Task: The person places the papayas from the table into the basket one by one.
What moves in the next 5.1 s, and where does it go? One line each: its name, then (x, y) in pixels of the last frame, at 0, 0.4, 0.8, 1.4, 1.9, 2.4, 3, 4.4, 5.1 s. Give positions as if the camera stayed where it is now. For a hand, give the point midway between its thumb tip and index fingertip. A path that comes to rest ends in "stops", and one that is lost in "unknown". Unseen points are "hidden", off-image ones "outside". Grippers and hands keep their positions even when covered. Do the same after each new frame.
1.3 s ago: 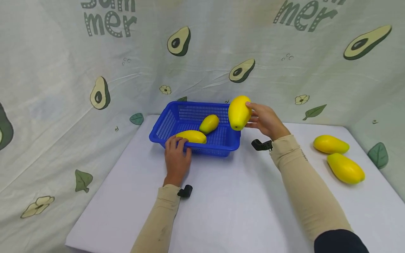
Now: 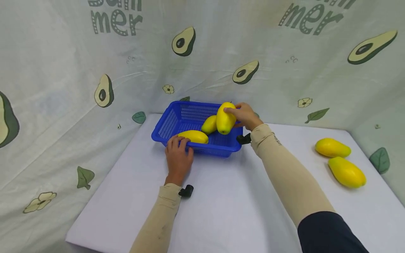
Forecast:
plump yellow papaya: (226, 118) (223, 119) (221, 123) (222, 124) (222, 129) (223, 132) stops
right hand: (232, 108) (229, 109) (225, 113) (225, 116) (226, 117) (228, 112) (240, 112) (311, 134) (355, 146)

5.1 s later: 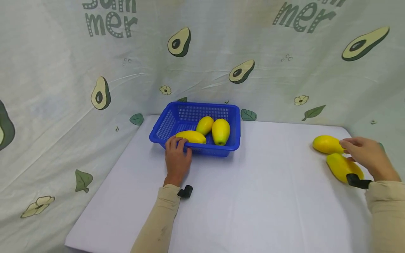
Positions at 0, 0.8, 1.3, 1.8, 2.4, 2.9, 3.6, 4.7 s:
yellow papaya with tapered tip: (344, 169) (339, 167) (337, 166) (323, 158) (300, 152) (285, 146) (266, 135) (239, 113)

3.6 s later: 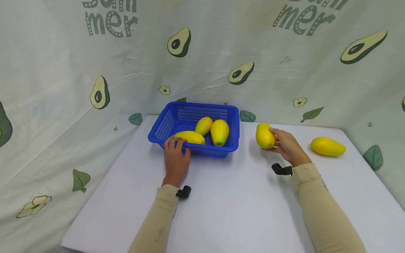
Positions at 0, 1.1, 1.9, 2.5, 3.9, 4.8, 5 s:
yellow papaya with tapered tip: (265, 136) (238, 114) (220, 116) (207, 120) (181, 127) stops
right hand: (272, 129) (243, 105) (226, 109) (211, 114) (247, 109) (290, 118) (296, 119)

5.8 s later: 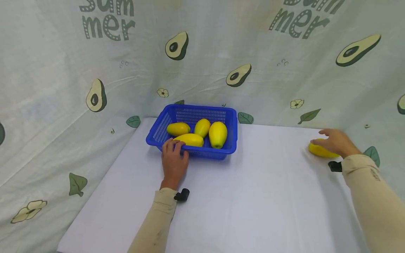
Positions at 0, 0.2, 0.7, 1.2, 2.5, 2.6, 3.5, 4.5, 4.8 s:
oblong yellow papaya: (324, 148) (324, 148) (323, 149) (309, 137) (261, 118) (256, 116) (219, 121) (213, 134) (213, 136)
right hand: (322, 138) (324, 141) (326, 144) (316, 130) (268, 110) (263, 109) (222, 114) (213, 127) (212, 129)

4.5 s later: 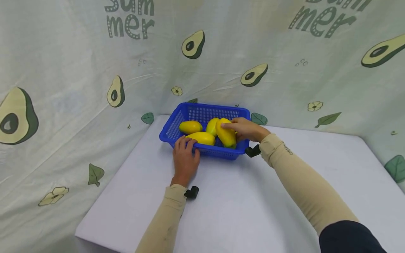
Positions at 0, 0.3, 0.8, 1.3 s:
oblong yellow papaya: (226, 133) (226, 135) (224, 146) (224, 146)
right hand: (226, 126) (224, 128) (232, 122) (249, 122)

